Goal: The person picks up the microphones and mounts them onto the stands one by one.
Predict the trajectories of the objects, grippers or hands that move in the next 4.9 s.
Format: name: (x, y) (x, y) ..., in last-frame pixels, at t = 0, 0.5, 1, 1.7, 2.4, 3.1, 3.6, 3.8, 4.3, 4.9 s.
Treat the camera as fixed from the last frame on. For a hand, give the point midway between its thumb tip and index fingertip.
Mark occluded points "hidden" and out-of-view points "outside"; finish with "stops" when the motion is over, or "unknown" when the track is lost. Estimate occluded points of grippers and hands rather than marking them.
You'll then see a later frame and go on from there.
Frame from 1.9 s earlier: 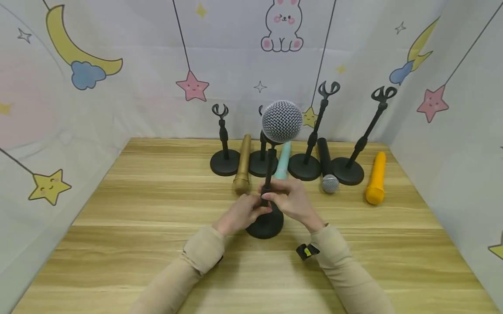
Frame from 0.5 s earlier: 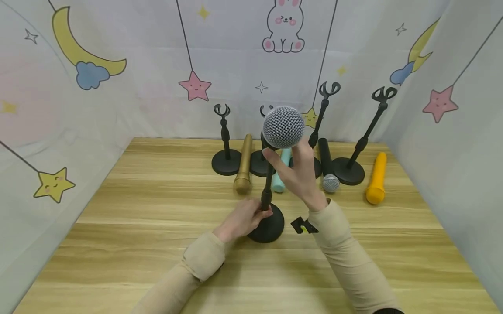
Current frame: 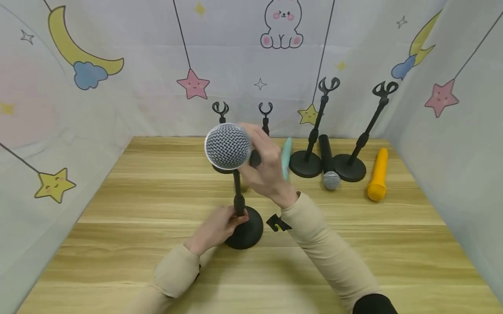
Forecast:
black microphone with silver mesh head: (233, 149) (172, 138) (151, 104) (149, 85) (149, 75) stops
black microphone stand with round base: (239, 200) (200, 197) (180, 168) (176, 149) (174, 136) stops
left hand: (244, 218) (210, 213) (189, 182) (184, 165) (180, 150) (181, 151) (197, 159) (199, 159) (203, 162) (205, 163)
right hand: (229, 139) (186, 147) (243, 167) (274, 175) (282, 179) (279, 183) (280, 181) (281, 179) (269, 172) (242, 168)

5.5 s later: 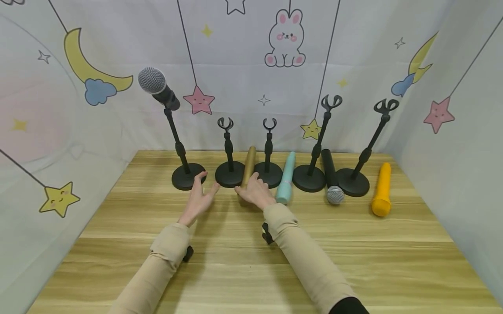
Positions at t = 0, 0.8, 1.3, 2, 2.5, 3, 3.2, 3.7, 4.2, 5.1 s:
gold microphone: (248, 174) (252, 175) (267, 167) (299, 183) (294, 182) (298, 182) (302, 180) (302, 174) (306, 172) hidden
black microphone stand with round base: (229, 147) (229, 147) (229, 147) (229, 147) (229, 147) (229, 150) (229, 154) (234, 169) (245, 184) (256, 193)
right hand: (243, 179) (254, 176) (270, 171) (299, 172) (295, 175) (299, 171) (304, 171) (299, 172) (299, 169) unknown

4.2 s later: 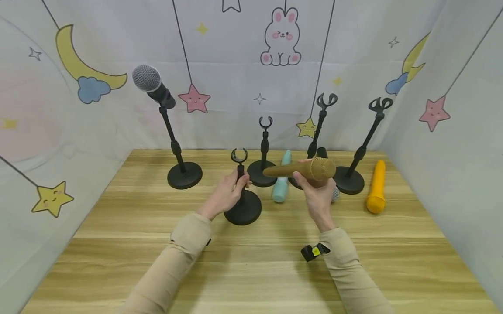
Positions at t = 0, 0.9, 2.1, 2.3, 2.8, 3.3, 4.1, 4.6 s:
gold microphone: (302, 170) hidden (251, 154) (251, 156) (253, 155) (252, 157) (251, 160) (250, 165)
black microphone stand with round base: (241, 182) (252, 192) stops
left hand: (244, 178) (255, 189) stops

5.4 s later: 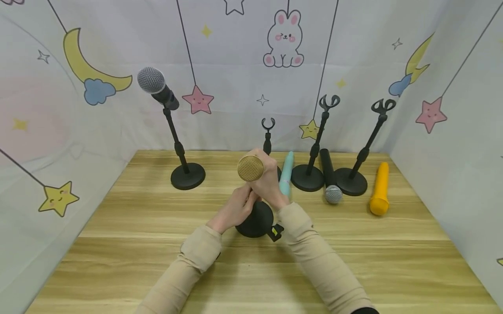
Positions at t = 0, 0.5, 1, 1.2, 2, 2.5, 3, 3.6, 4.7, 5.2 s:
left hand: (256, 192) (260, 208) stops
right hand: (238, 162) (238, 163) (246, 173) (237, 184) (239, 191) (244, 187) stops

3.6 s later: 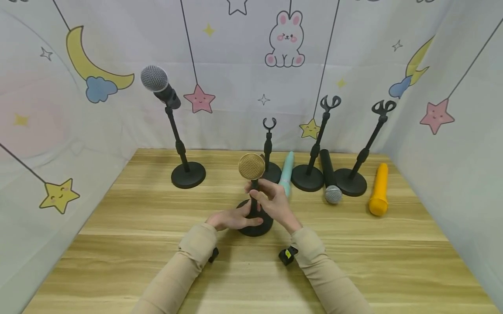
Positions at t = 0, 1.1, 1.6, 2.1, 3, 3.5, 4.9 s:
gold microphone: (251, 167) (251, 167) (253, 166) (254, 154) (254, 129) stops
left hand: (255, 206) (257, 206) (257, 207) (259, 209) (254, 189) (254, 188) (254, 193)

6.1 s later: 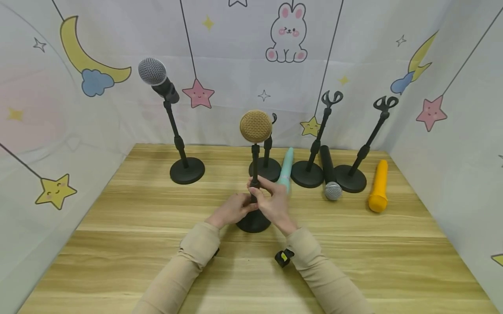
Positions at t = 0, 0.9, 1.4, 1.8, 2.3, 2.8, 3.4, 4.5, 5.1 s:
gold microphone: (256, 126) (254, 126) (254, 126) (247, 124) (222, 105) (209, 91) (203, 85) stops
black microphone stand with round base: (255, 183) (255, 184) (255, 184) (250, 184) (231, 164) (222, 150) (218, 143) stops
left hand: (256, 204) (256, 205) (257, 203) (252, 201) (234, 180) (224, 166) (220, 158) (244, 183) (246, 185)
right hand: (245, 183) (245, 183) (246, 183) (254, 184) (267, 186) (273, 184) (278, 183) (283, 172) (280, 177)

